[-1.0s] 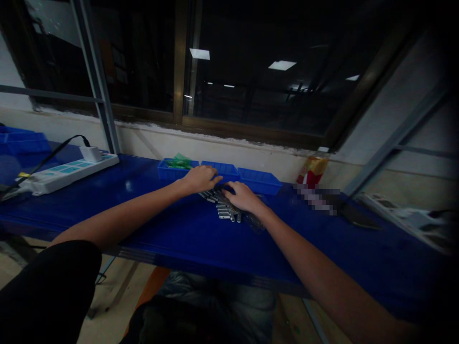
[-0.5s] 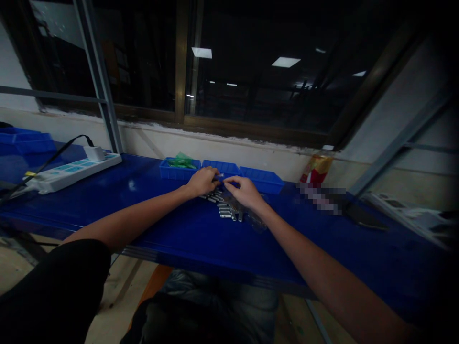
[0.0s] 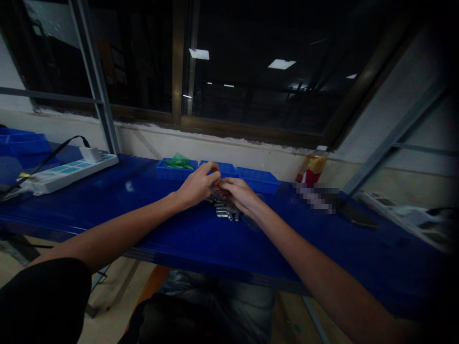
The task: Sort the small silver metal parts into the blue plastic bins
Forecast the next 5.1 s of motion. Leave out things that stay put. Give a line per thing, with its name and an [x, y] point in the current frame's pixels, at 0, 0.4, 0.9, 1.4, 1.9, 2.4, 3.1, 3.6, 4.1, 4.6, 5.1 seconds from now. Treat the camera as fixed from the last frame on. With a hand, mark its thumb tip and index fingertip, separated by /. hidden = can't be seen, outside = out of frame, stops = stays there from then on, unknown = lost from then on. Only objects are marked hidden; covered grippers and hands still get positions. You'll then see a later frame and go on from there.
small clear plastic bag of parts: [219, 183] [223, 179] [219, 178] [221, 184] [218, 183] [220, 184] [220, 174] [221, 179] [218, 177] [235, 174] [253, 177]
left hand: [217, 184]/[217, 185] [218, 172]/[220, 184] [213, 175]/[214, 174] [210, 181]/[218, 182] [217, 176]/[216, 182] [213, 184]/[219, 183] [215, 175]/[216, 175] [218, 172]/[220, 181] [215, 176]/[217, 176] [219, 188]/[223, 182] [199, 187]/[208, 186]
right hand: [217, 185]/[216, 187] [228, 175]/[227, 175] [226, 174]/[223, 178] [224, 178]/[222, 180] [225, 182]/[220, 182] [222, 176]/[221, 182] [220, 177]/[219, 184] [225, 177]/[222, 180] [223, 184]/[217, 179] [235, 170]/[234, 178] [253, 167]/[251, 174]

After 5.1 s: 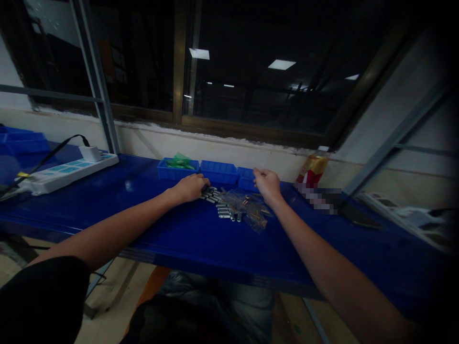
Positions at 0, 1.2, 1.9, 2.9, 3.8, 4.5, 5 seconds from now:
small silver metal cylinder: hidden [220, 182] [219, 179] [221, 181] [220, 180] [224, 171] [233, 172]
left hand: [199, 188]/[209, 186] [217, 179]/[219, 178] [217, 181]/[219, 180] [218, 180]/[218, 182] [218, 178]/[216, 182] [207, 178]/[206, 179] [199, 192]/[200, 190]
right hand: [255, 168]/[252, 174] [222, 186]/[219, 183] [222, 182]/[220, 184] [221, 185]/[221, 180] [222, 183]/[220, 182] [227, 172]/[226, 173] [236, 173]/[236, 171]

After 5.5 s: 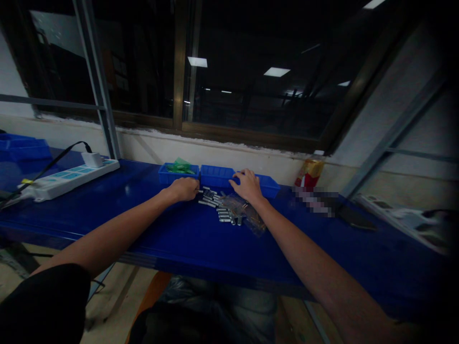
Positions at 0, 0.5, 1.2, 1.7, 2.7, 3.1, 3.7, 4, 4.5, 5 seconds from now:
small silver metal cylinder: [200, 191] [205, 185] [213, 181] [213, 181] [214, 179] stops
left hand: [196, 191]/[197, 191] [205, 183]/[203, 183] [211, 175]/[209, 181] [211, 173]/[207, 184] [213, 178]/[213, 180] [213, 178]/[213, 180] [214, 180]/[215, 176] [213, 176]/[211, 182] [213, 180]/[215, 177] [213, 178]/[214, 178]
right hand: [231, 180]/[234, 177] [231, 182]/[234, 181] [218, 184]/[216, 179] [213, 183]/[213, 185] [216, 179]/[214, 183] [216, 179]/[215, 178] [218, 177]/[216, 183] [216, 181]/[215, 176] [219, 176]/[218, 184] [218, 178]/[216, 182]

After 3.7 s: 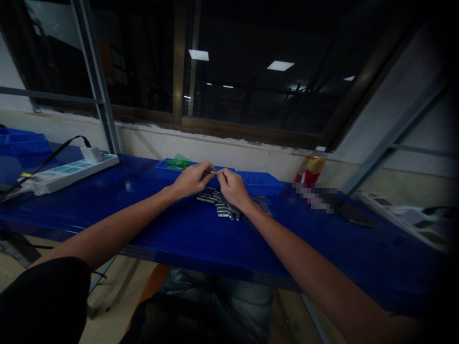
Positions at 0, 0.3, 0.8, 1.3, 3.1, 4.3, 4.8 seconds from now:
small silver metal cylinder: [215, 172] [216, 173] [215, 173] [214, 172] [231, 172] hidden hidden
left hand: [213, 175]/[215, 171] [213, 172]/[210, 177] [213, 175]/[215, 172] [213, 173]/[214, 173] [201, 187]/[200, 188] [206, 175]/[211, 173] [210, 179]/[213, 176]
right hand: [218, 172]/[216, 179] [216, 176]/[215, 171] [219, 171]/[218, 179] [217, 173]/[216, 177] [229, 172]/[229, 173] [214, 185]/[212, 181] [215, 178]/[215, 183]

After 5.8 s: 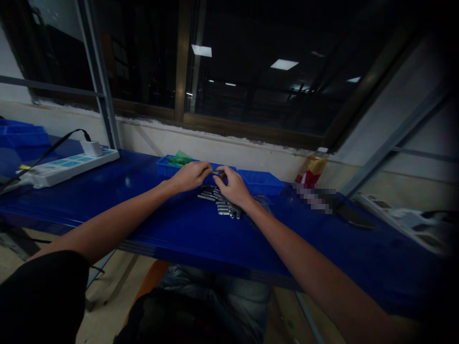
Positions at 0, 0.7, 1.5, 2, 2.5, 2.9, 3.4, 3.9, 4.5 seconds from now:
small silver metal cylinder: [215, 173] [216, 173] [234, 174] hidden hidden hidden hidden hidden hidden
small silver metal cylinder: hidden hidden [205, 187] [210, 183] [211, 181] [213, 185] [212, 184] [212, 189] [222, 186]
left hand: [211, 170]/[211, 173] [212, 171]/[211, 175] [204, 187]/[202, 188] [207, 181]/[206, 187] [209, 177]/[207, 188] [211, 180]/[205, 191] [212, 178]/[205, 191] [213, 182]/[205, 194] [222, 180]/[215, 194]
right hand: [215, 176]/[215, 173] [215, 176]/[215, 172] [230, 174]/[232, 177] [225, 181]/[224, 181] [331, 180]/[331, 179] [221, 189]/[218, 178] [214, 186]/[213, 185] [330, 193]/[338, 192] [222, 188]/[219, 187]

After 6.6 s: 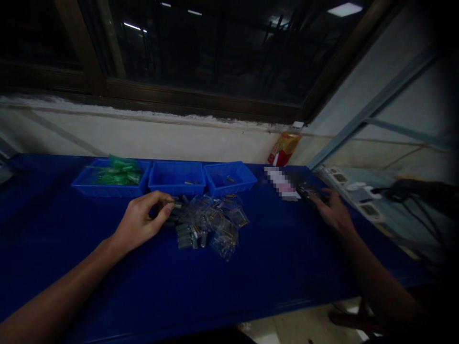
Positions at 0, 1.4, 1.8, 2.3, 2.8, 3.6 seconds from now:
small silver metal cylinder: [177, 204] [184, 209] [168, 196] [174, 198] [173, 198] [194, 188]
left hand: [173, 205]/[173, 203] [180, 209]/[182, 206] [169, 200]/[170, 197] stops

